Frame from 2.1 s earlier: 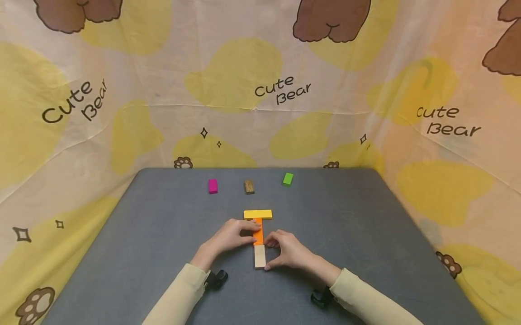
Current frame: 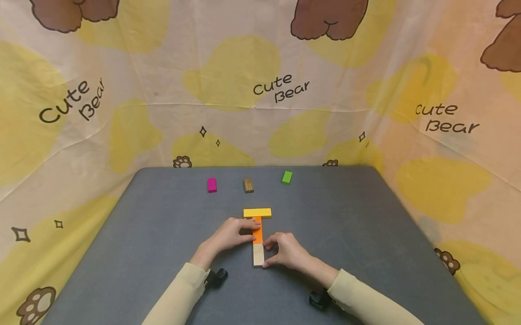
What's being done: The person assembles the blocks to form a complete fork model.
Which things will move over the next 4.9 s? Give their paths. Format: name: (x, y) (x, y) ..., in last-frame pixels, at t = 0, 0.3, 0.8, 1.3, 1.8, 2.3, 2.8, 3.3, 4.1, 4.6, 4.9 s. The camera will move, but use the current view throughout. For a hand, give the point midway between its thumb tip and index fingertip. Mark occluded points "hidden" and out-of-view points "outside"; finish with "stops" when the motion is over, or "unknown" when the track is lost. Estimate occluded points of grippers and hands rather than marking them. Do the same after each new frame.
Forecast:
right hand: (260, 257) (260, 257) (260, 257) (264, 234) (271, 203) (276, 188) (284, 179) stops

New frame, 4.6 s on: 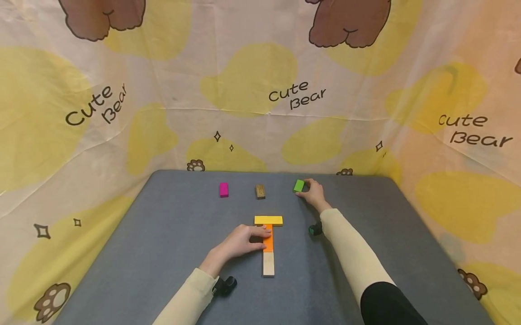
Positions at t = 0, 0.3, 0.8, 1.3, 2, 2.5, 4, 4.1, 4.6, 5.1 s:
green block: (299, 185) (299, 187) (298, 187) (296, 193) (290, 201) (285, 205) (281, 208) (281, 208) (281, 208) hidden
right hand: (298, 187) (299, 188) (297, 189) (295, 194) (289, 204) (284, 207) stops

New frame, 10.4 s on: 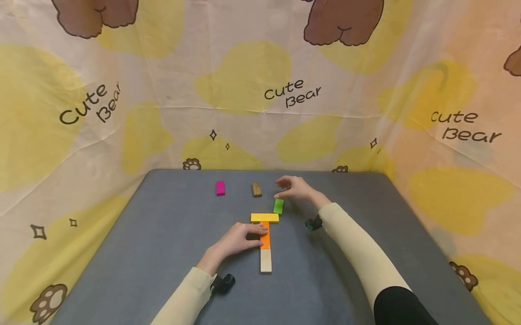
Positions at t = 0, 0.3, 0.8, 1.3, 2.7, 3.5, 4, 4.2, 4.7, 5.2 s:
brown wooden block: (256, 190) (256, 190) (256, 190) (256, 190) (256, 189) (258, 188) (261, 187) (262, 187) (266, 192) (266, 199)
right hand: (272, 190) (268, 186) (259, 184) (253, 184) (253, 190) (254, 189) (257, 189) (258, 189) (263, 194) (263, 201)

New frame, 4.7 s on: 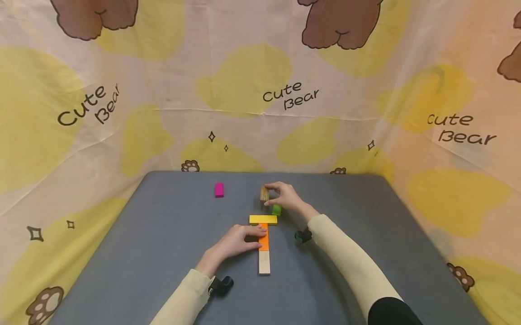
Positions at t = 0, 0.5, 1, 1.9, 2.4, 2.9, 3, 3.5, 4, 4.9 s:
brown wooden block: (265, 193) (264, 200) (264, 207) stops
right hand: (261, 196) (261, 202) (260, 206) stops

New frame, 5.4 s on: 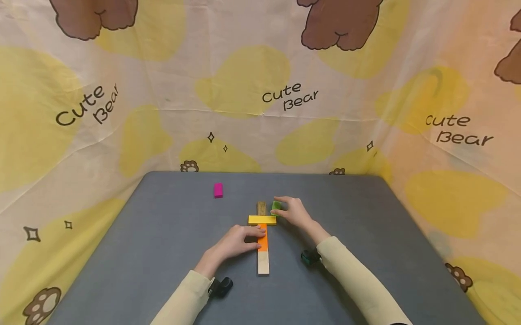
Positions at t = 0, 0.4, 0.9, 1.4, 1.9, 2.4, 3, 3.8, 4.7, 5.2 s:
magenta block: (218, 190) (218, 190) (218, 190) (218, 190) (218, 190) (218, 190) (218, 190) (220, 191) (234, 201) (242, 204)
left hand: (261, 241) (261, 242) (261, 242) (260, 237) (234, 199) (212, 187) (213, 191) (214, 190) (229, 202) (237, 204)

